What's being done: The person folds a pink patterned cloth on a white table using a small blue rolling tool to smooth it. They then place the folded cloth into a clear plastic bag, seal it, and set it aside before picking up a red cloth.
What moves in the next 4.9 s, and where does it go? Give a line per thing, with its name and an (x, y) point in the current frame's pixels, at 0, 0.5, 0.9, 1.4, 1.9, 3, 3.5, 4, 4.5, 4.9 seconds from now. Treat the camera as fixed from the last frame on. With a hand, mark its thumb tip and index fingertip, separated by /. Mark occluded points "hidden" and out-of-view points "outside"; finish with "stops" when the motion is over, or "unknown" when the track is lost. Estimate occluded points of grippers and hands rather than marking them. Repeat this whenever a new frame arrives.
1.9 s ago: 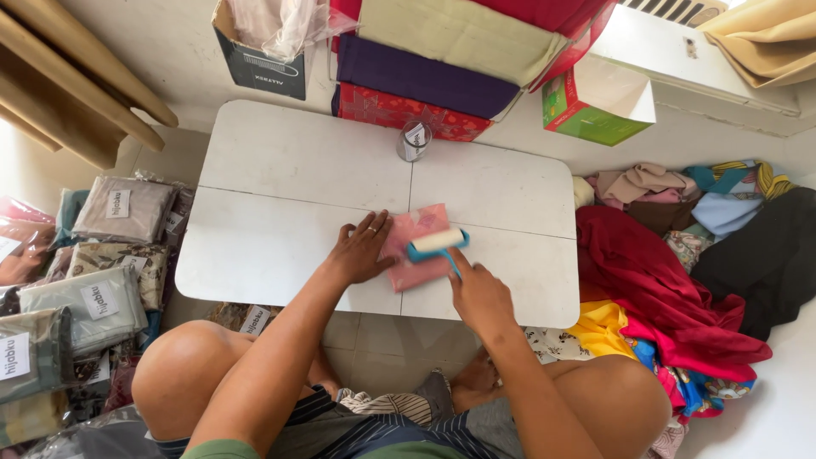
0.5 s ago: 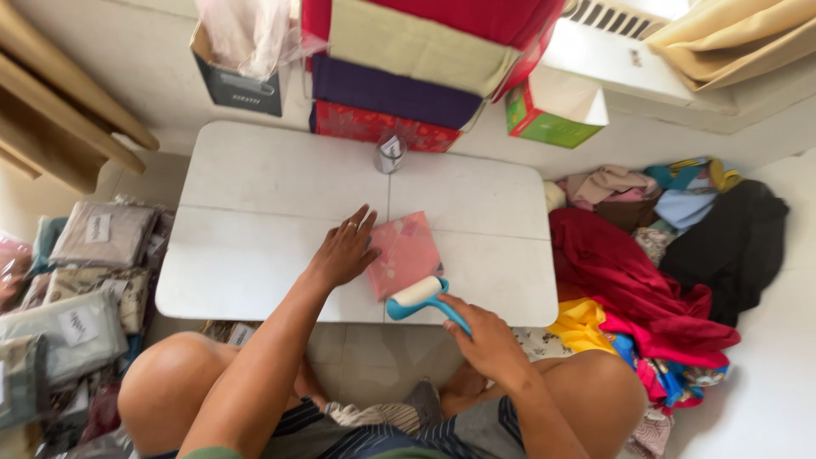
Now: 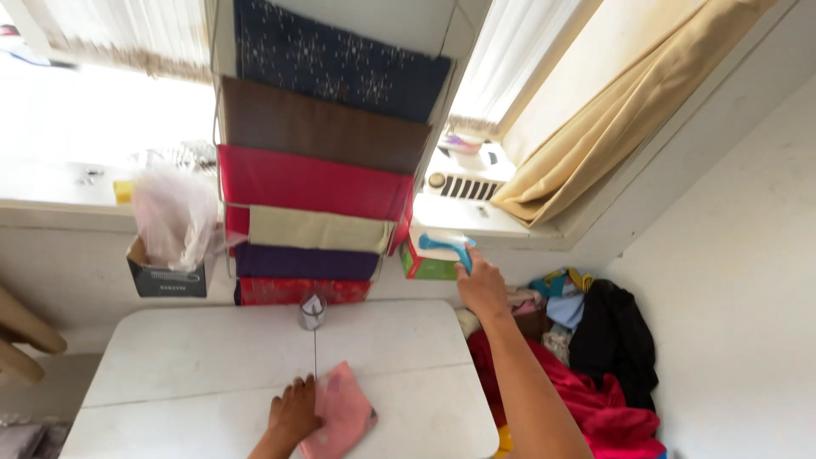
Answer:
pink patterned cloth: (339, 412) (351, 422) (334, 399) (325, 407) (324, 406) (323, 406) (325, 407) (330, 407) stops
left hand: (314, 420)/(308, 377) (328, 426)/(334, 395) (311, 402)/(319, 376) outside/(303, 430) (296, 444)/(304, 421) (293, 442)/(304, 419) (304, 446)/(310, 415) (313, 452)/(318, 411) (323, 433)/(322, 407) (317, 445)/(320, 406)
right hand: (461, 266)/(469, 245) (364, 409)/(350, 331) (360, 400)/(352, 380) (359, 451)/(347, 425) (349, 430)/(349, 422) (350, 425)/(344, 412) (344, 422)/(339, 416) (348, 419)/(345, 418) (347, 417)/(344, 414) (352, 432)/(351, 427)

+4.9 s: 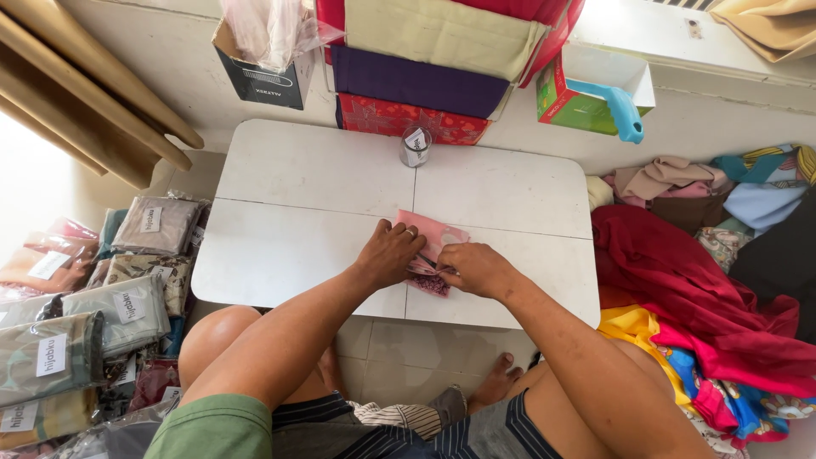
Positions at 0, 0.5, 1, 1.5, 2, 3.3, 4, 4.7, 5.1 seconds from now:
pink patterned cloth: (431, 250) (434, 251) (428, 251) (436, 261) (437, 247) (412, 249) (415, 254) stops
blue lint roller: (613, 105) (613, 105) (613, 105) (613, 105) (544, 117) (442, 238) (423, 225) (414, 217) (407, 216)
left hand: (410, 274)/(418, 242) (413, 264)/(418, 249) (414, 271)/(417, 233) (420, 278)/(422, 239) (426, 268)/(431, 263) (422, 279)/(392, 256) (428, 284)/(388, 252) (429, 284)/(382, 245) (427, 288)/(380, 242)
right hand: (444, 276)/(444, 271) (437, 278)/(438, 278) (442, 281)/(444, 235) (605, 102)/(659, 83) (566, 151)/(572, 115) (460, 232)/(449, 224) (444, 227)/(430, 216) (440, 226)/(427, 211) (429, 226)/(418, 211)

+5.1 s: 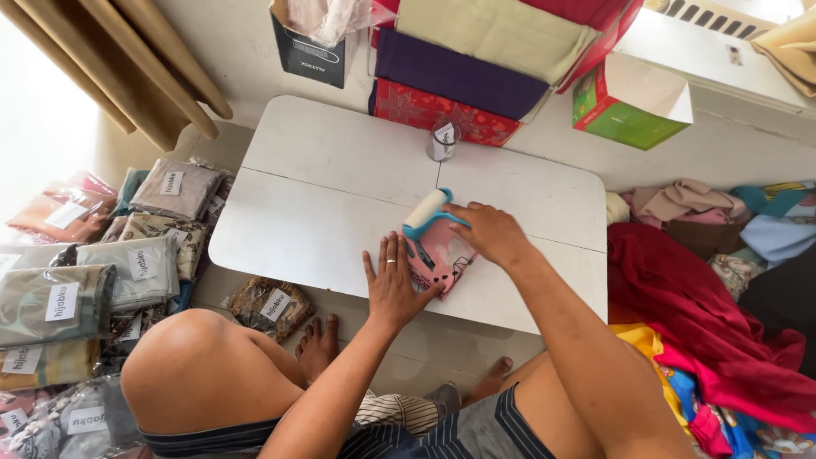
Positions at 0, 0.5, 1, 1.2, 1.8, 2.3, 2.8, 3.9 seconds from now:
blue lint roller: (431, 214) (456, 247) (475, 260) (478, 260) (421, 244) (424, 242) (475, 267) (425, 218)
left hand: (442, 288)/(401, 237) (455, 296)/(407, 249) (405, 257)/(409, 238) (416, 259)/(426, 237) (392, 238)/(403, 221) (399, 245)/(412, 224) (404, 252)/(420, 233) (400, 253)/(405, 248)
right hand: (454, 226)/(443, 211) (480, 248)/(469, 238) (493, 261)/(480, 250) (497, 260)/(486, 251) (446, 249)/(433, 241) (447, 249)/(433, 237) (495, 265)/(482, 257) (452, 221)/(435, 209)

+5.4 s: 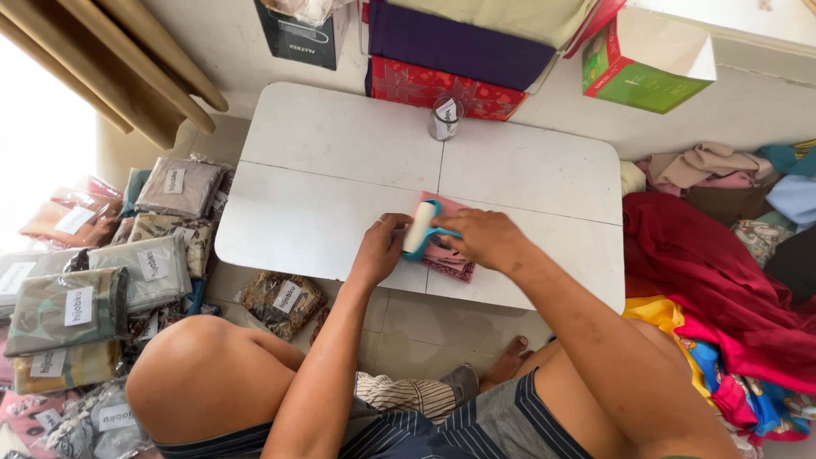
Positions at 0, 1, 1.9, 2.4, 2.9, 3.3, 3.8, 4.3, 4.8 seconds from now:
pink patterned cloth: (444, 251) (443, 233) (450, 243) (450, 244) (431, 253) (439, 255) (443, 256) stops
blue lint roller: (423, 231) (461, 244) (710, 60) (671, 87) stops
left hand: (393, 238)/(411, 222) (414, 244)/(424, 235) (423, 242)/(415, 215) (427, 233)/(413, 207) (316, 10)/outside outside (333, 0)/outside outside outside
right hand: (448, 238)/(434, 228) (485, 253)/(468, 242) (694, 113)/(745, 72) (552, 118)/(581, 75) (448, 250)/(441, 228) (455, 242)/(449, 217) stops

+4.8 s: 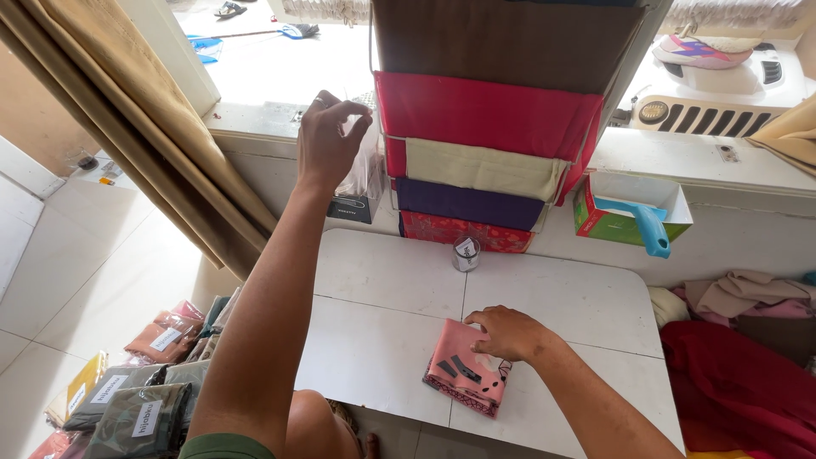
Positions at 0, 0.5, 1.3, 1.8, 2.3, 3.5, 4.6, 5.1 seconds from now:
pink patterned cloth: (467, 366) (465, 358) (465, 358) (465, 358) (465, 358) (465, 358) (474, 354) (518, 354)
clear plastic bag: (360, 147) (353, 142) (420, 340) (452, 326) (466, 293) (431, 365) (399, 239) (395, 303)
left hand: (363, 116)/(366, 112) (330, 103)/(335, 92) (449, 290)/(452, 287) (417, 332)/(423, 323) (423, 305)/(426, 301) (431, 303)/(438, 307) (404, 261)/(405, 263) (423, 345)/(428, 335)
right hand: (477, 345)/(471, 326) (477, 338)/(471, 323) (454, 333)/(455, 317) (503, 299)/(505, 288) (519, 284)/(530, 259) (478, 314)/(471, 308) (491, 347)/(504, 317) (534, 345)/(543, 326)

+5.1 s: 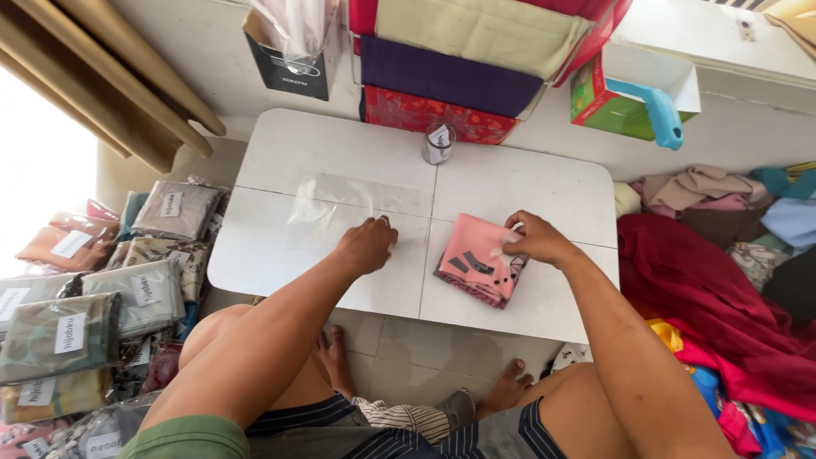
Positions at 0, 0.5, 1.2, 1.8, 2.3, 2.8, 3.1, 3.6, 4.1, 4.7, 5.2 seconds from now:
pink patterned cloth: (482, 259) (487, 251) (513, 221) (508, 229) (466, 228) (459, 240) (451, 255) (488, 232) (424, 331) (499, 258) (481, 292)
clear plastic bag: (351, 210) (343, 220) (372, 268) (431, 285) (431, 285) (431, 285) (431, 285) (414, 258) (410, 253) (413, 262) (422, 246)
left hand: (384, 254)/(389, 243) (465, 248)/(438, 174) (378, 284)/(379, 254) (409, 163)/(459, 180) (435, 212)/(441, 199) (424, 228)/(434, 211) (413, 244)/(447, 236) (379, 241)/(382, 232) (386, 254)/(391, 229) (399, 263)/(420, 249) (403, 257)/(405, 231)
right hand: (499, 250)/(508, 230) (510, 241)/(514, 204) (531, 210)/(541, 173) (534, 213)/(545, 173) (498, 238)/(500, 202) (498, 237)/(503, 225) (460, 292)/(471, 234) (487, 244)/(482, 218) (441, 335)/(418, 315) (500, 271)/(495, 244) (492, 301)/(485, 280)

